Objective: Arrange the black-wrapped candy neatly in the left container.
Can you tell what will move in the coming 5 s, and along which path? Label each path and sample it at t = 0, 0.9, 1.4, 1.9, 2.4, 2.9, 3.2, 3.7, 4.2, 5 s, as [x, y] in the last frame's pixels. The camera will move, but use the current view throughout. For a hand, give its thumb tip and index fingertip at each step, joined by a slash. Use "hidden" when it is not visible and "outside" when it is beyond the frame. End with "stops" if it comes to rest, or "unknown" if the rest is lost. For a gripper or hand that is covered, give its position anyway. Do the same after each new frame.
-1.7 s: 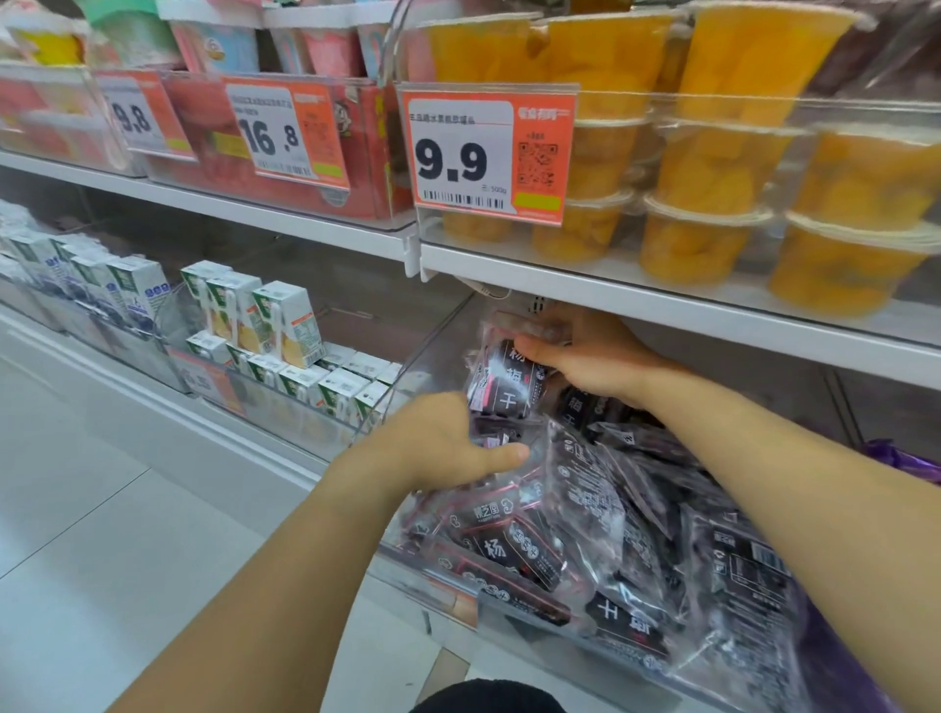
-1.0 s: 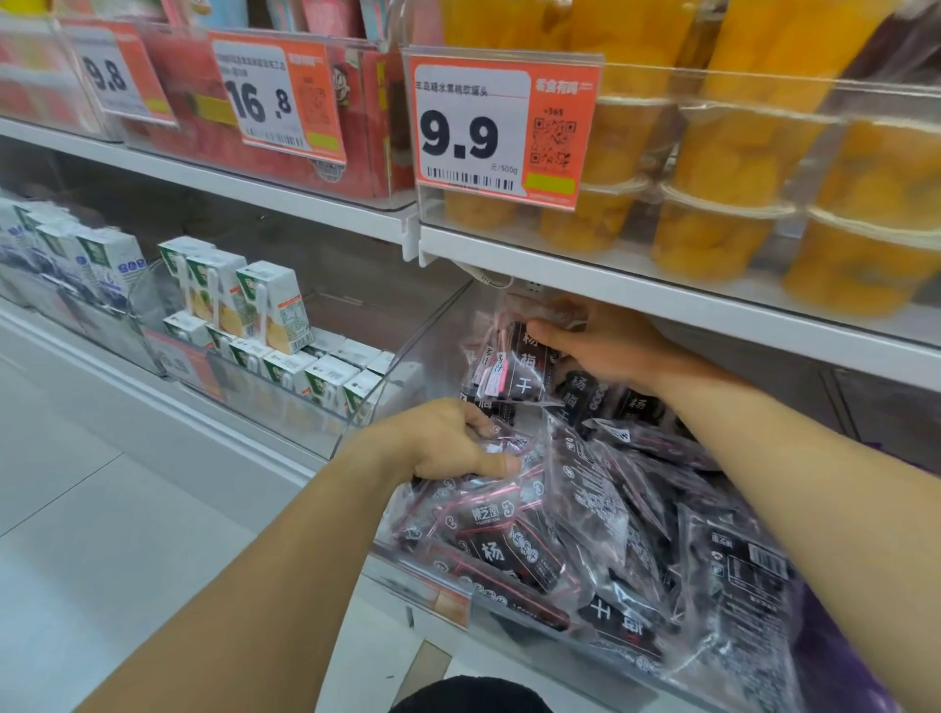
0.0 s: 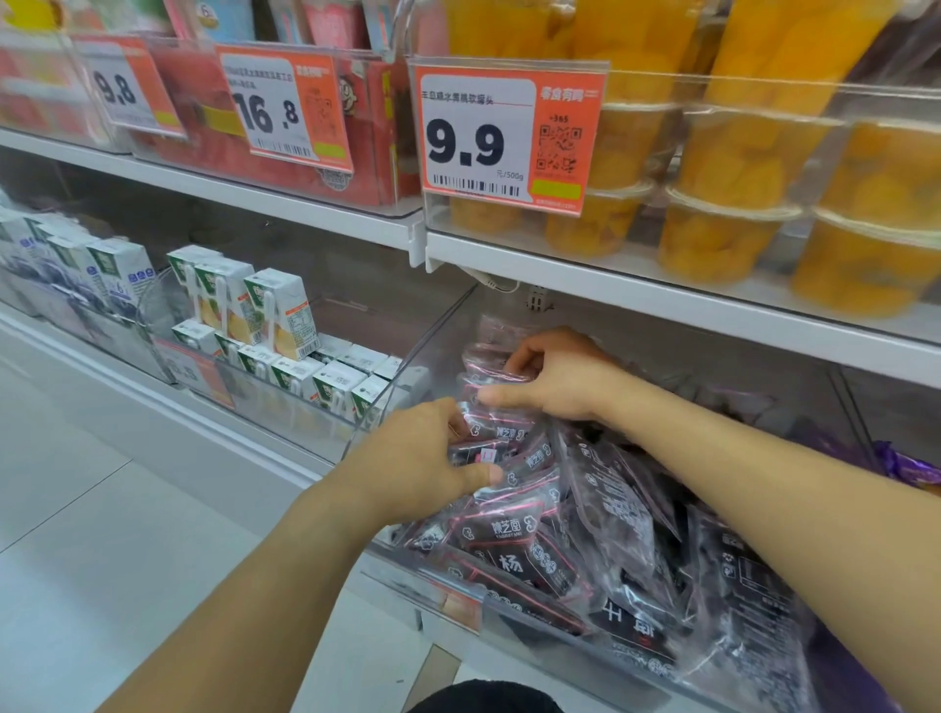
black candy packet: [493, 426] [502, 419] [494, 414] [487, 408] [463, 437] [473, 428] [457, 384] [499, 397] [487, 395] [469, 430]
left hand: [505, 467]/[472, 428] [515, 418]/[484, 401] [481, 419]/[486, 338] [473, 428]/[470, 352] [475, 467]/[473, 403] [462, 453]/[432, 410] [447, 395]/[436, 378] [470, 462]/[449, 446] [498, 479]/[473, 452] [464, 501]/[479, 461]
right hand: [474, 399]/[508, 375] [495, 399]/[526, 367] [504, 411]/[523, 376] [484, 430]/[515, 378] [467, 457]/[494, 437] [485, 420]/[486, 391] [459, 418]/[453, 381] [516, 427]/[522, 398] [496, 373]/[505, 340] [479, 451]/[505, 416]

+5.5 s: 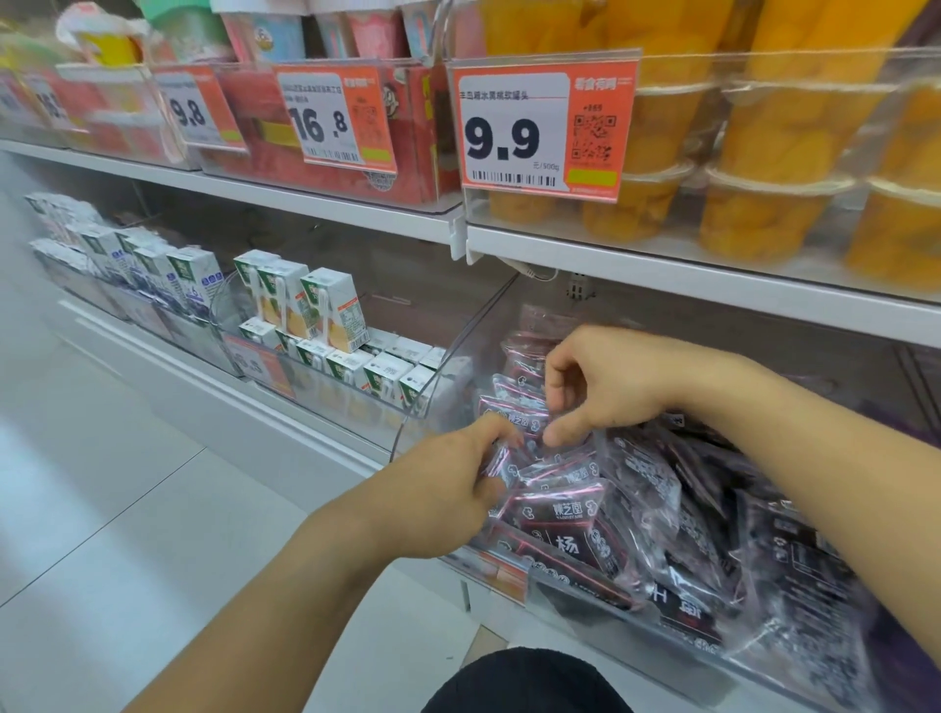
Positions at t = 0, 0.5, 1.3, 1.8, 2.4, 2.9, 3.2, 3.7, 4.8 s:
black candy packet: [515, 418] [537, 398] hidden hidden hidden hidden hidden hidden hidden
black candy packet: [570, 529] [570, 529] [549, 466] [554, 437] [578, 400] [558, 379] [565, 387] [521, 481] [498, 450]
black candy packet: hidden hidden hidden hidden [480, 386] [483, 428] [487, 415] hidden hidden
left hand: [505, 477]/[525, 445] [542, 472]/[563, 438] [525, 390]/[528, 380] [495, 343]/[490, 339] [459, 325]/[459, 341] [483, 360]/[511, 399] [474, 375]/[477, 374] [505, 372]/[513, 354] [494, 450]/[502, 366]
right hand: [539, 447]/[554, 413] [602, 578]/[576, 464] [654, 595]/[632, 537] [571, 438]/[594, 349] [585, 422]/[585, 397] [577, 397]/[559, 366] [588, 411]/[581, 376] [529, 503]/[534, 450] [475, 485]/[509, 387]

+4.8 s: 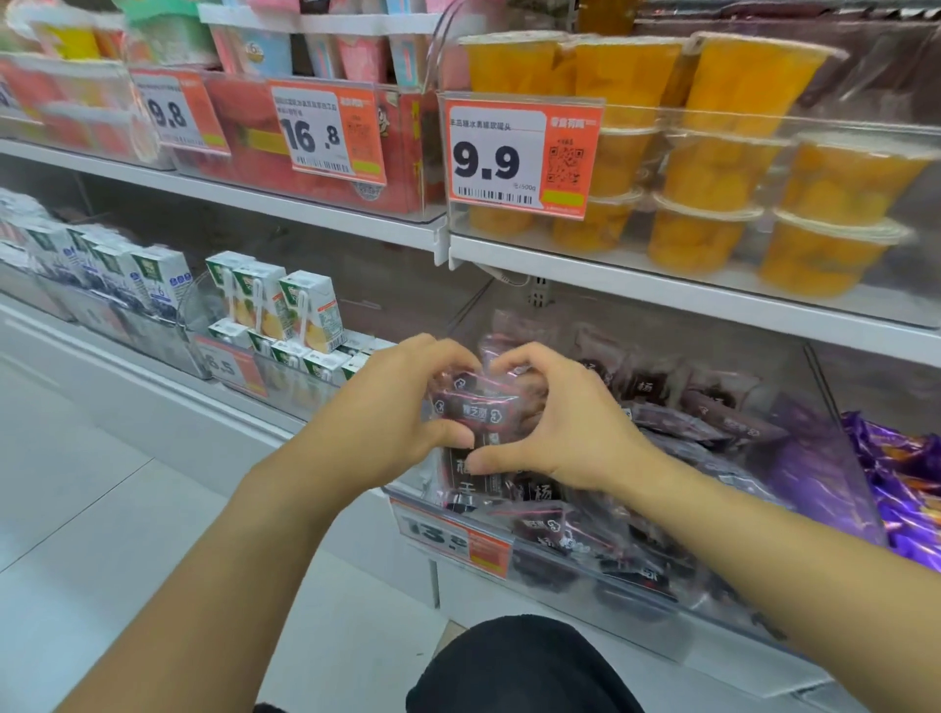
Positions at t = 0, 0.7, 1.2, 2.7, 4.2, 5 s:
black candy packet: [482, 434] [481, 453] [472, 478] [492, 438] [492, 438] hidden
black candy packet: hidden [560, 462] [560, 462] [560, 462] [556, 458] [559, 418]
black candy packet: [556, 529] [556, 529] [556, 529] [556, 529] [556, 529] [523, 490]
left hand: [476, 437]/[482, 362] [451, 449]/[485, 397] [443, 481]/[464, 441] [487, 487]/[502, 411] [505, 450]/[519, 369] [486, 459]/[493, 453]
right hand: [461, 468]/[488, 381] [552, 494]/[604, 491] [494, 435]/[506, 411] [498, 404]/[508, 395] [564, 459]/[567, 437] [554, 370]/[545, 378]

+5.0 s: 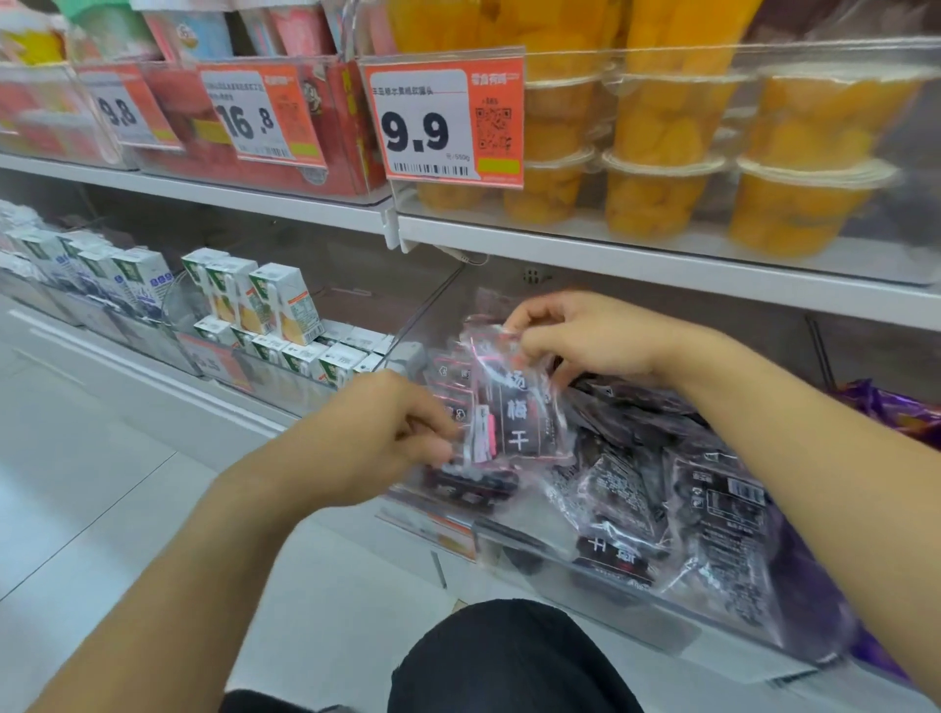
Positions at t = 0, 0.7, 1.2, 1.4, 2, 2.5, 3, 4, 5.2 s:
black candy packet: [518, 404] [426, 454] [409, 460] [410, 461] [424, 452] hidden hidden hidden hidden
black candy packet: [470, 482] [318, 407] [297, 372] [325, 372] [502, 420] [559, 436] [614, 450] [575, 516] [515, 505]
left hand: [450, 447]/[458, 441] [305, 322]/[290, 363] [273, 273]/[291, 310] [311, 285]/[328, 303] [435, 465]/[434, 378] [499, 456]/[497, 471] [477, 562]/[501, 513] [582, 451]/[548, 388] [518, 502]/[523, 459]
right hand: [522, 352]/[513, 361] [429, 437]/[461, 421] [395, 483]/[434, 471] [415, 418]/[421, 353] [502, 425]/[527, 394] [556, 461]/[601, 425] [612, 448]/[639, 427] [556, 501]/[566, 459] [577, 342]/[588, 306]

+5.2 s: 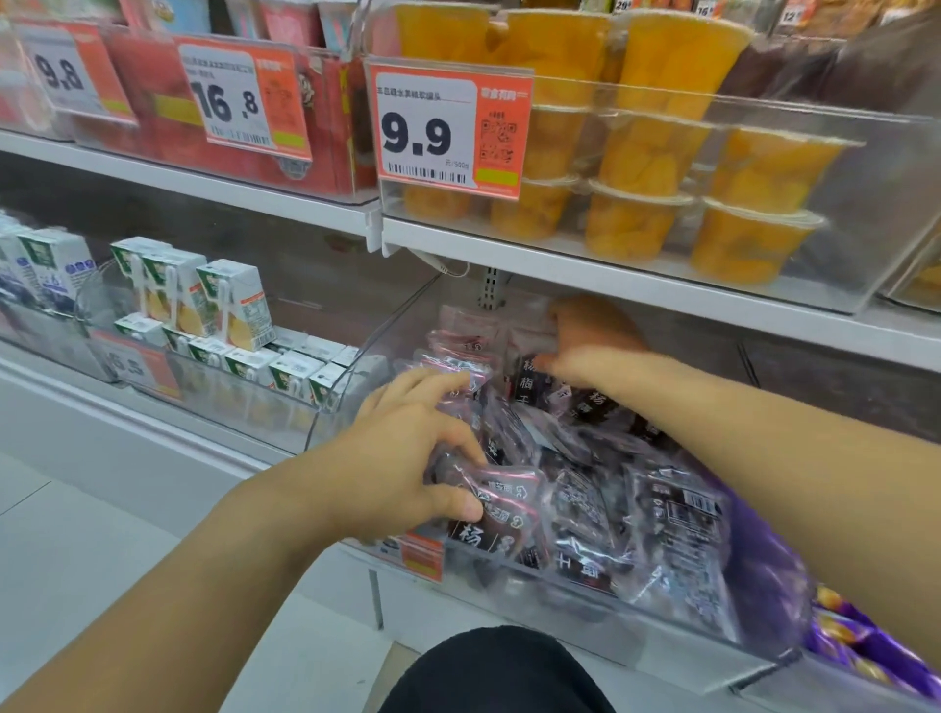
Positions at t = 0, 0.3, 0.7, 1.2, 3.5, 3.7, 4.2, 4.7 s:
black candy packet: [532, 375] [525, 363] [527, 361] [528, 362] [524, 340] stops
black candy packet: hidden hidden hidden hidden [496, 420] [486, 418] [520, 412] [514, 393]
left hand: [493, 513]/[496, 470] [490, 505]/[490, 465] [496, 502]/[494, 463] [499, 496]/[498, 460] [498, 482]/[503, 437] [493, 482]/[498, 437] [461, 436]/[449, 453] [488, 553]/[527, 467]
right hand: [539, 362]/[548, 329] [532, 357]/[548, 338] [531, 339]/[539, 334] [533, 341]/[546, 330] [463, 462]/[494, 423] [468, 445]/[501, 427] [512, 407]/[498, 389] [535, 383]/[517, 377]

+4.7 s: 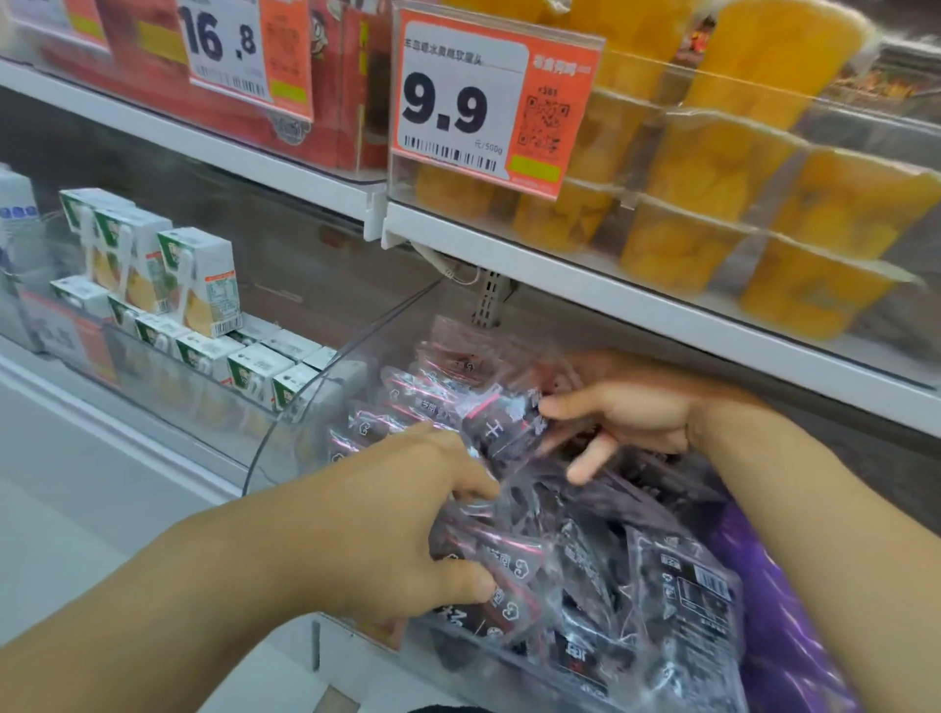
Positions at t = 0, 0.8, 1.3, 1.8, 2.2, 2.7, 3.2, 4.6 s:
black candy packet: [485, 591] [483, 588] [478, 586] [476, 588] [473, 587] [475, 593] [504, 591] [458, 540]
black candy packet: hidden hidden hidden hidden hidden [548, 555] [618, 585] [578, 571]
left hand: [466, 636]/[519, 520] [506, 572]/[510, 485] [507, 573]/[511, 489] [505, 573]/[512, 489] [488, 597]/[497, 517] [456, 580]/[491, 526] [511, 567]/[523, 531] [461, 487]/[439, 484]
right hand: [533, 417]/[512, 407] [516, 414]/[539, 395] [523, 414]/[547, 400] [523, 417]/[567, 386] [480, 513]/[520, 475] [536, 598]/[468, 518] [664, 666]/[687, 632] [523, 464]/[549, 452]

